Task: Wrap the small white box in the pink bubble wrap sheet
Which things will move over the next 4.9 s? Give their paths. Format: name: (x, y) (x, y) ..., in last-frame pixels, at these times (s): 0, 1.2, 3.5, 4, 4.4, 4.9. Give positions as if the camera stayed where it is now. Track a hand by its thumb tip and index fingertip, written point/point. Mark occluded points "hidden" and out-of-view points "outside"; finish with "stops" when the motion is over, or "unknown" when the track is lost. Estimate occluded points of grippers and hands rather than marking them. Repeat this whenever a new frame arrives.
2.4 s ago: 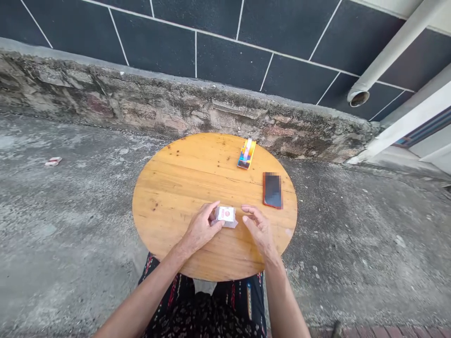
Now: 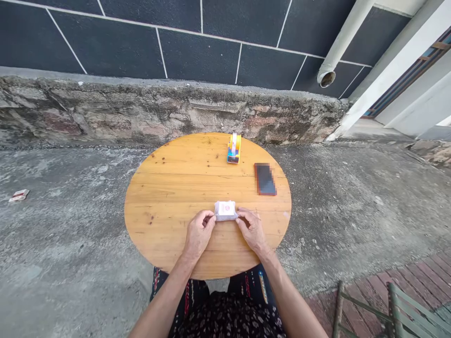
left hand: (214, 217)/(215, 218) (213, 217)/(210, 203) (165, 251)/(173, 244) unknown
right hand: (238, 219)/(234, 214) (240, 220)/(240, 206) unknown

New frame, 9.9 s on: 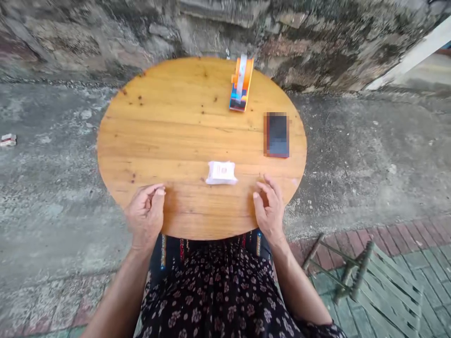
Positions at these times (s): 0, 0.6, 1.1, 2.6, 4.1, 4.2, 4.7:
left hand: (160, 191)/(162, 185) (171, 191)/(171, 184) (187, 186)/(187, 179) (186, 186)/(188, 179) (187, 185)/(188, 178) (187, 186)/(188, 179) (186, 182)/(187, 176)
right hand: (257, 194)/(256, 183) (253, 194)/(252, 183) (247, 189)/(247, 175) (246, 190)/(244, 176) (245, 189)/(244, 177) (246, 190)/(245, 177) (246, 186)/(246, 174)

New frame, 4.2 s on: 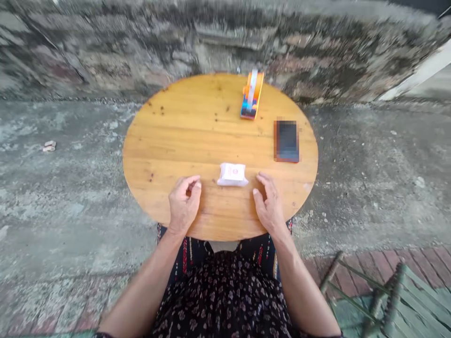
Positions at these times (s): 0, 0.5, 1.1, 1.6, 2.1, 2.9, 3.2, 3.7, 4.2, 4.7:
left hand: (199, 184)/(200, 178) (198, 180)/(200, 175) (200, 184)/(201, 180) (198, 183)/(200, 178) (200, 184)/(202, 180) (199, 184)/(200, 179) (200, 183)/(201, 178) (217, 183)/(214, 173) (223, 181)/(221, 169) (223, 181)/(225, 172)
right hand: (257, 191)/(255, 178) (257, 187)/(256, 175) (259, 193)/(260, 177) (255, 190)/(254, 177) (255, 192)/(256, 178) (258, 192)/(257, 179) (257, 191)/(256, 178) (242, 189)/(248, 165) (241, 170)/(237, 164) (236, 165)/(233, 166)

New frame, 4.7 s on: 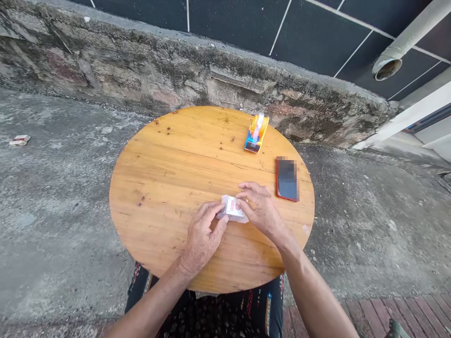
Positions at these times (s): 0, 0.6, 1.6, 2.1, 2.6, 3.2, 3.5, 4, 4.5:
small white box: (235, 207) (236, 208) (235, 225) (235, 222) (236, 219) (236, 218) (235, 214) stops
pink bubble wrap sheet: (233, 210) (234, 210) (233, 217) (234, 210) (234, 201) (233, 207) (237, 200) (236, 200) (243, 201)
left hand: (225, 217)/(228, 207) (225, 218)/(228, 207) (229, 225)/(226, 206) (233, 232)/(235, 215) (232, 229)/(235, 211) (231, 231)/(230, 207) (221, 225)/(222, 206) (227, 178)/(226, 183) (228, 194)/(217, 199)
right hand: (240, 200)/(236, 200) (240, 195)/(238, 199) (247, 185)/(247, 191) (245, 166)/(248, 173) (247, 152)/(244, 157) (225, 187)/(231, 188) (250, 182)/(249, 188) (252, 184)/(251, 190) (267, 182)/(263, 191)

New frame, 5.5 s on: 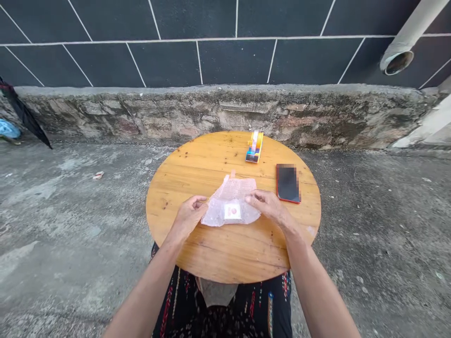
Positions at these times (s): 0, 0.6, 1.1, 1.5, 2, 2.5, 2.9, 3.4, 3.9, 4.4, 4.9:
small white box: (233, 211) (233, 211) (233, 211) (237, 211) (284, 215) stops
pink bubble wrap sheet: (231, 202) (232, 213) (231, 215) (230, 216) (231, 218) (225, 217) (220, 215) stops
left hand: (210, 204)/(208, 200) (207, 205)/(208, 206) (203, 211)/(206, 202) (202, 211)/(204, 202) (203, 210)/(205, 203) (200, 206)/(202, 197) (203, 207)/(205, 198) (204, 235)/(210, 215) (209, 246)/(220, 239) (209, 228)/(220, 217) (217, 219)/(220, 205)
right hand: (246, 198)/(246, 201) (262, 272)/(248, 259) (251, 224)/(244, 214) (241, 219)/(237, 198) (286, 221)/(286, 202) (240, 250)/(233, 239) (242, 234)/(236, 226) (236, 238)/(237, 217) (227, 249)/(220, 232) (237, 228)/(231, 219) (239, 222)/(239, 207)

